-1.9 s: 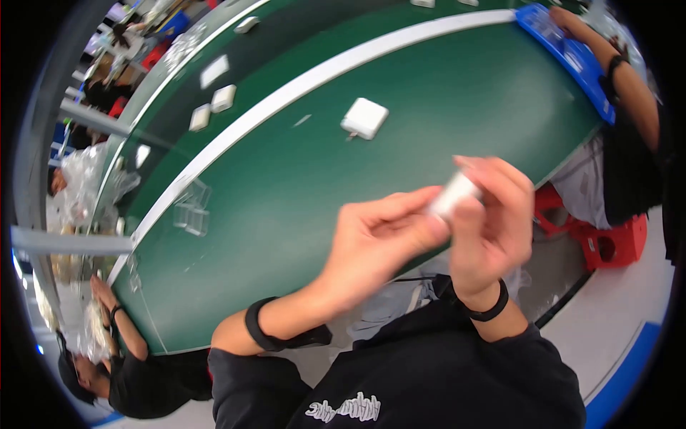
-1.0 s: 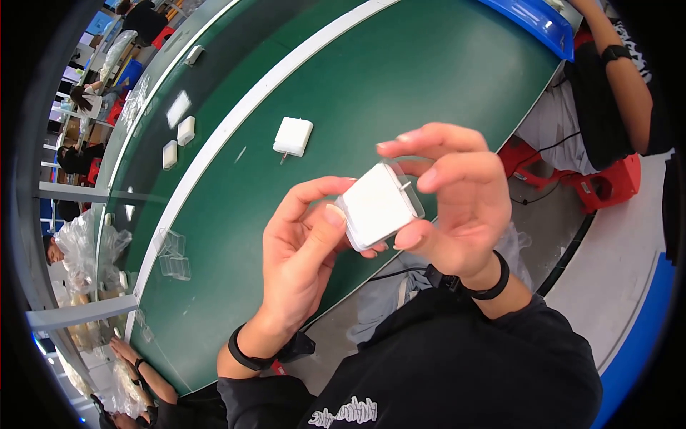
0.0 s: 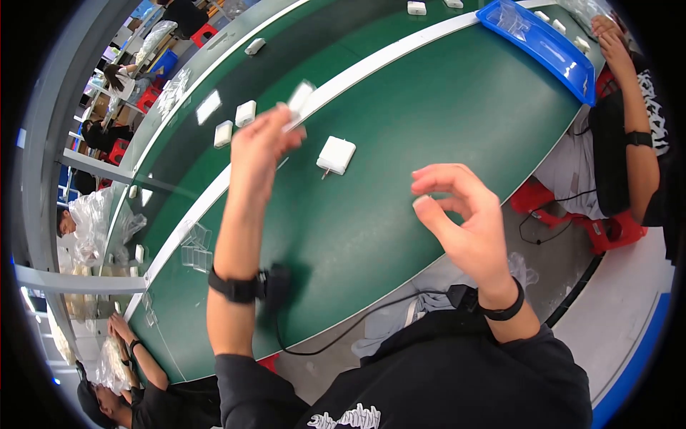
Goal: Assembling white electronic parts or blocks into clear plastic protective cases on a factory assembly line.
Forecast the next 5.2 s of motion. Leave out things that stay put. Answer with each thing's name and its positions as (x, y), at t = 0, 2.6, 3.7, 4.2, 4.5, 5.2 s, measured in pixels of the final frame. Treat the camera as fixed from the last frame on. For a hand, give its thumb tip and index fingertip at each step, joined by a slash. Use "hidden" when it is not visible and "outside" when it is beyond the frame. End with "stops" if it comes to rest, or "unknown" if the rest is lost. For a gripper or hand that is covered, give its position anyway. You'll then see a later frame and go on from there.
white block in clear case: (300, 100) (307, 59) (201, 111) stops
white block with metal pin: (223, 133) (223, 133) (395, 231) (413, 215) (449, 204) (447, 195)
clear plastic case: (196, 257) (196, 257) (208, 278) (326, 211) (388, 194) (347, 225)
left hand: (284, 113)/(278, 110) (311, 62)/(279, 48) (207, 283)/(188, 279) (305, 240)/(302, 217) (364, 220)/(361, 190) (317, 282)/(296, 219)
right hand: (420, 201)/(426, 175) (548, 205)/(541, 162) (390, 245)/(386, 212) (412, 229)/(406, 192) (454, 212)/(433, 181) (455, 206)/(445, 160)

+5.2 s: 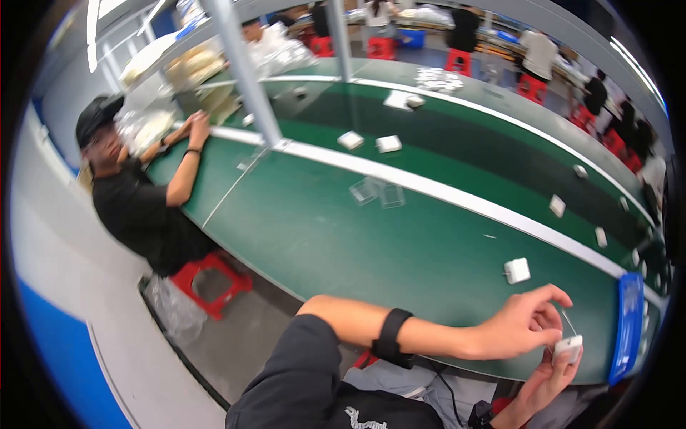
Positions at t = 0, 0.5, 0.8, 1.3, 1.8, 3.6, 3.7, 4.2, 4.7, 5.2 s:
white block with metal pin: (568, 349) (519, 349) (515, 348) (511, 349) (546, 351) (535, 345) (537, 342) (533, 329) (466, 345) (482, 342)
clear plastic case: (562, 325) (602, 303) (601, 298) (596, 305) (560, 305) (561, 297) (560, 296) (564, 286) (570, 325) (576, 322)
left hand: (555, 335)/(566, 308) (544, 314)/(557, 285) (543, 314)/(555, 282) (539, 317)/(554, 291) (544, 320)/(558, 303) (526, 338)/(552, 308) (526, 337)/(553, 306) (522, 342)/(545, 296) (507, 341)/(533, 316) (515, 338)/(536, 313)
right hand: (568, 355)/(575, 337) (549, 339)/(566, 328) (551, 336)/(564, 326) (549, 337)/(554, 333) (561, 341)/(554, 339) (534, 352)/(579, 317) (537, 353)/(582, 317) (547, 332)/(578, 294) (521, 350)/(556, 289) (553, 359)/(566, 319)

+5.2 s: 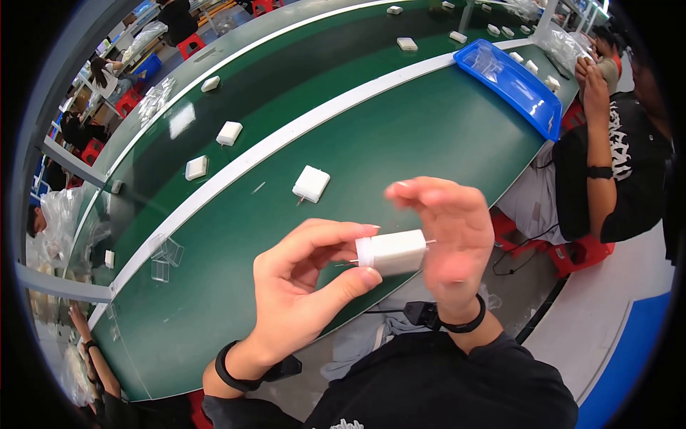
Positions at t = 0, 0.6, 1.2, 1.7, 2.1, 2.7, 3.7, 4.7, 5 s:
white block with metal pin: (391, 252) (332, 309) (302, 318) (266, 335) (243, 351) (204, 380) (214, 362) (192, 352) (188, 370)
clear plastic case: (399, 252) (352, 290) (309, 321) (274, 336) hidden hidden (220, 366) (198, 354) (192, 371)
left hand: (375, 280)/(368, 229) (341, 310)/(337, 287) (296, 289)/(311, 274) (289, 344)/(276, 300) (279, 347)/(267, 339) (252, 371)/(236, 361) (240, 351)/(229, 337) (215, 346)/(180, 296) (199, 355)/(177, 350)
right hand: (446, 273)/(417, 195) (508, 268)/(428, 335) (474, 306)/(366, 332) (430, 293)/(363, 336) (407, 338)/(332, 370) (314, 402)/(283, 399) (303, 344)/(257, 372) (251, 316)/(210, 321) (275, 312)/(234, 338)

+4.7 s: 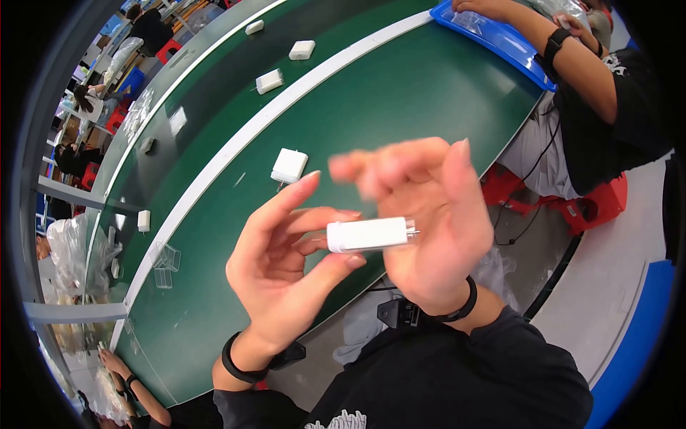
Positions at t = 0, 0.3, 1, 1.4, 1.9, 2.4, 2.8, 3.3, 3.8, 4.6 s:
white block with metal pin: (368, 234) (368, 265) (324, 280) (330, 262) (259, 282) (298, 263) (268, 253) (178, 125) (151, 145) (151, 145)
clear plastic case: (377, 233) (376, 262) (335, 281) (341, 261) (270, 282) (306, 259) (274, 250) (179, 122) (152, 144) (152, 144)
white block with metal pin: (144, 221) (144, 221) (144, 221) (144, 221) (144, 221) (144, 221) (144, 221) (144, 221) (153, 173) (277, 273)
clear plastic case: (170, 258) (170, 258) (170, 258) (170, 258) (170, 258) (170, 258) (170, 258) (170, 258) (178, 264) (192, 274)
left hand: (356, 256)/(308, 182) (341, 271)/(332, 246) (328, 278)/(316, 261) (335, 284)/(313, 234) (318, 273)/(280, 225) (336, 307)/(299, 255) (323, 269)/(273, 244) (210, 131)/(195, 141) (193, 167)/(183, 151) (196, 279)/(177, 264)
right hand: (463, 131)/(401, 165) (468, 138)/(440, 173) (519, 214)/(429, 253) (505, 164)/(432, 210) (435, 241)/(398, 172) (355, 285)/(393, 240) (339, 268)/(378, 229) (341, 228)/(341, 199) (312, 236)/(314, 201) (315, 264)/(314, 228)

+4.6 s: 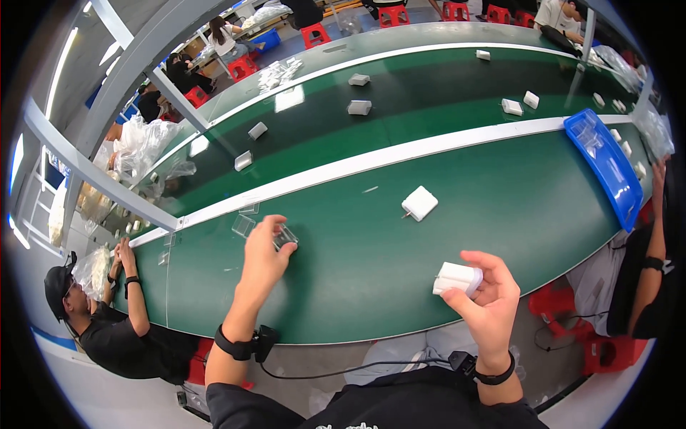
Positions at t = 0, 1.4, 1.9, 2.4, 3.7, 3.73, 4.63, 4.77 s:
white block with metal pin: (458, 280) (515, 276) (514, 280) (518, 277) (491, 261) (493, 259) (506, 273) (513, 273)
clear plastic case: (283, 237) (480, 266) (478, 273) (486, 271) (490, 281) (492, 280) (506, 285) (511, 282)
left hand: (295, 244)/(285, 221) (468, 277)/(470, 243) (469, 278)/(475, 252) (473, 281)/(473, 250) (473, 289)/(475, 246) (473, 289)/(475, 248) (472, 287)/(483, 256) (477, 287)/(487, 251)
right hand: (452, 288)/(466, 258) (495, 289)/(505, 269) (499, 292)/(500, 271) (496, 291)/(504, 269) (489, 289)/(502, 262) (491, 288)/(504, 261) (494, 293)/(506, 267) (549, 296)/(537, 268)

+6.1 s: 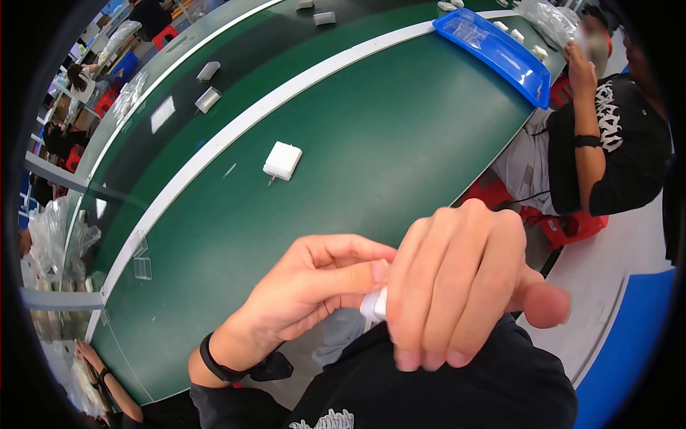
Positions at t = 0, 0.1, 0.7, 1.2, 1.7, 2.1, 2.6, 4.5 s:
white block with metal pin: (376, 305) (380, 269) (375, 241) (398, 222) (385, 247) (377, 245) (365, 254) (391, 248)
clear plastic case: (391, 266) (391, 268) (384, 243) (409, 221) (395, 247) (387, 245) (371, 257) (403, 250)
left hand: (373, 265)/(395, 259) (355, 240)/(375, 233) (361, 265)/(352, 228) (371, 251)/(354, 198) (364, 267)/(352, 226) (354, 256)/(341, 219) (362, 274)/(346, 248) (353, 271)/(328, 222)
right hand: (577, 300)/(472, 351) (562, 206)/(484, 284) (538, 189)/(472, 257) (542, 157)/(475, 191) (530, 203)/(468, 245) (524, 201)/(461, 243) (538, 235)/(456, 282) (512, 168)/(474, 230)

